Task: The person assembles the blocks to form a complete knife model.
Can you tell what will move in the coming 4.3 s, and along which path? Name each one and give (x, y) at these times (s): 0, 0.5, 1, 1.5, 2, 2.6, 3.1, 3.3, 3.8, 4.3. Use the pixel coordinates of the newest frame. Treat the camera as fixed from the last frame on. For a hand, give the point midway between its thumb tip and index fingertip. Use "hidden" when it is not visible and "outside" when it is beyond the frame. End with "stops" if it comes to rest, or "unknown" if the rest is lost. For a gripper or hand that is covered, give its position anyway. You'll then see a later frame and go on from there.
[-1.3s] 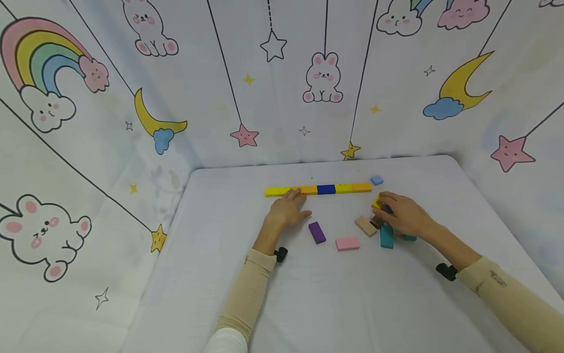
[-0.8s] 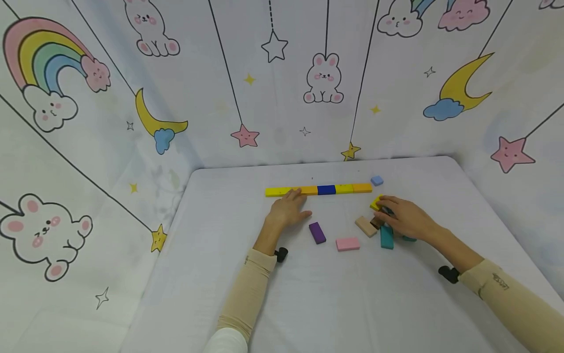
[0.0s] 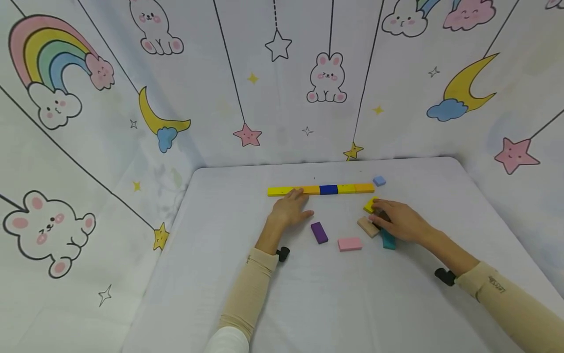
yellow rectangular block: (372, 205) (362, 206) (351, 205) (346, 204) (337, 203) (330, 203) (326, 202) (325, 201) (321, 199) (318, 198)
right hand: (374, 213) (364, 214) (354, 217) (348, 215) (340, 216) (332, 215) (327, 213) (325, 212) (321, 210) (317, 209)

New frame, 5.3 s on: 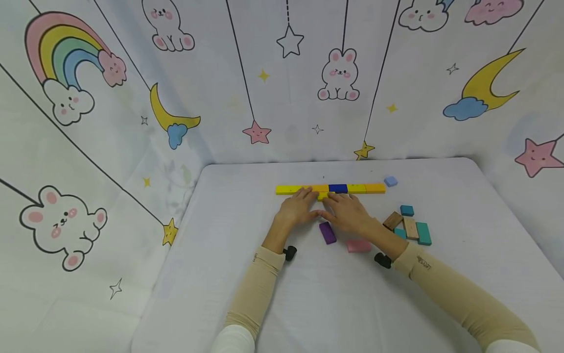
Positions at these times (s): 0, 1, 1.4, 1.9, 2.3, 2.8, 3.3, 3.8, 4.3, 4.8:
purple rectangular block: (328, 232) (328, 232) (327, 233) (328, 232) (332, 228) (341, 219) (350, 212) (351, 208) (349, 203) (348, 198)
right hand: (323, 207) (327, 220) (329, 233) (332, 235) (337, 231) (349, 224) (357, 221) (356, 218) (353, 214) (349, 209)

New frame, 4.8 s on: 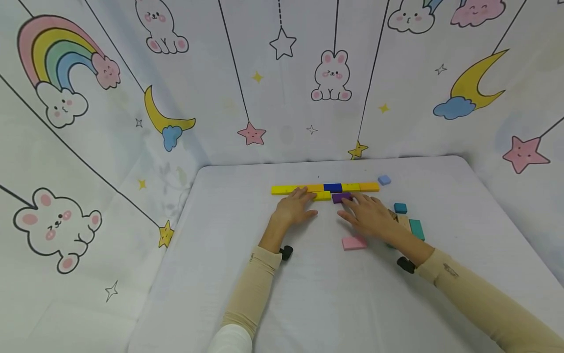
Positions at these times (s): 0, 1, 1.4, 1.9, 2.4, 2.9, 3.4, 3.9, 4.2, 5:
right hand: (343, 208) (339, 204) (339, 204) (339, 204) (339, 205) (338, 205) (340, 205) (353, 212) (361, 218) (371, 237)

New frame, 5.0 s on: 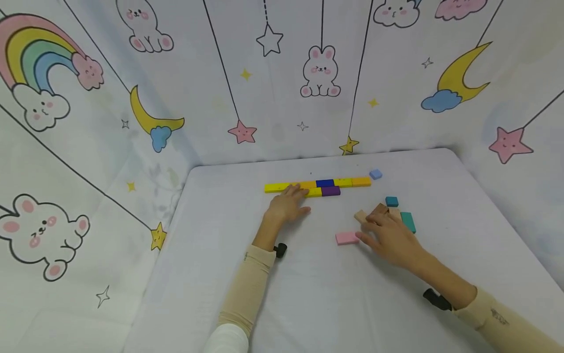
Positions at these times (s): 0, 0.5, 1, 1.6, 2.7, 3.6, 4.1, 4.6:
light tan wooden block: (364, 219) (362, 218) (357, 215) (351, 210) (349, 202) (349, 201) stops
right hand: (363, 232) (362, 231) (354, 229) (347, 224) (346, 213) (343, 212) (343, 212) (347, 210)

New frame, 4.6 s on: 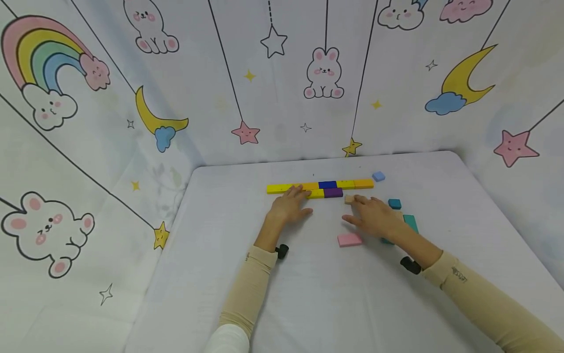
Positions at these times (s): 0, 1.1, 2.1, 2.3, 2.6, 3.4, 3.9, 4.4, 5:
right hand: (350, 212) (352, 207) (349, 204) (349, 204) (349, 204) (351, 200) (364, 188) (372, 181) (377, 182)

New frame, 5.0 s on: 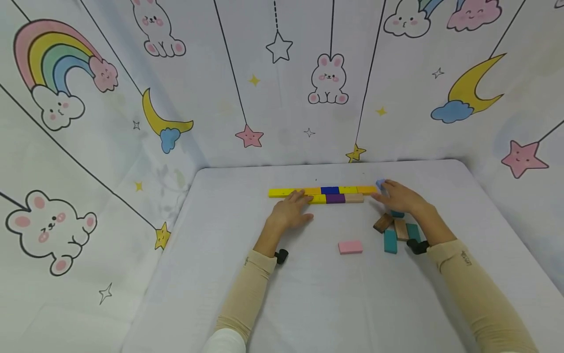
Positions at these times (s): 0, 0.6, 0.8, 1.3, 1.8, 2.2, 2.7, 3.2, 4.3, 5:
small light blue square block: (382, 184) (383, 187) (383, 187) (383, 189) (383, 191) (384, 193) (383, 196) (380, 198) (371, 197) (370, 198)

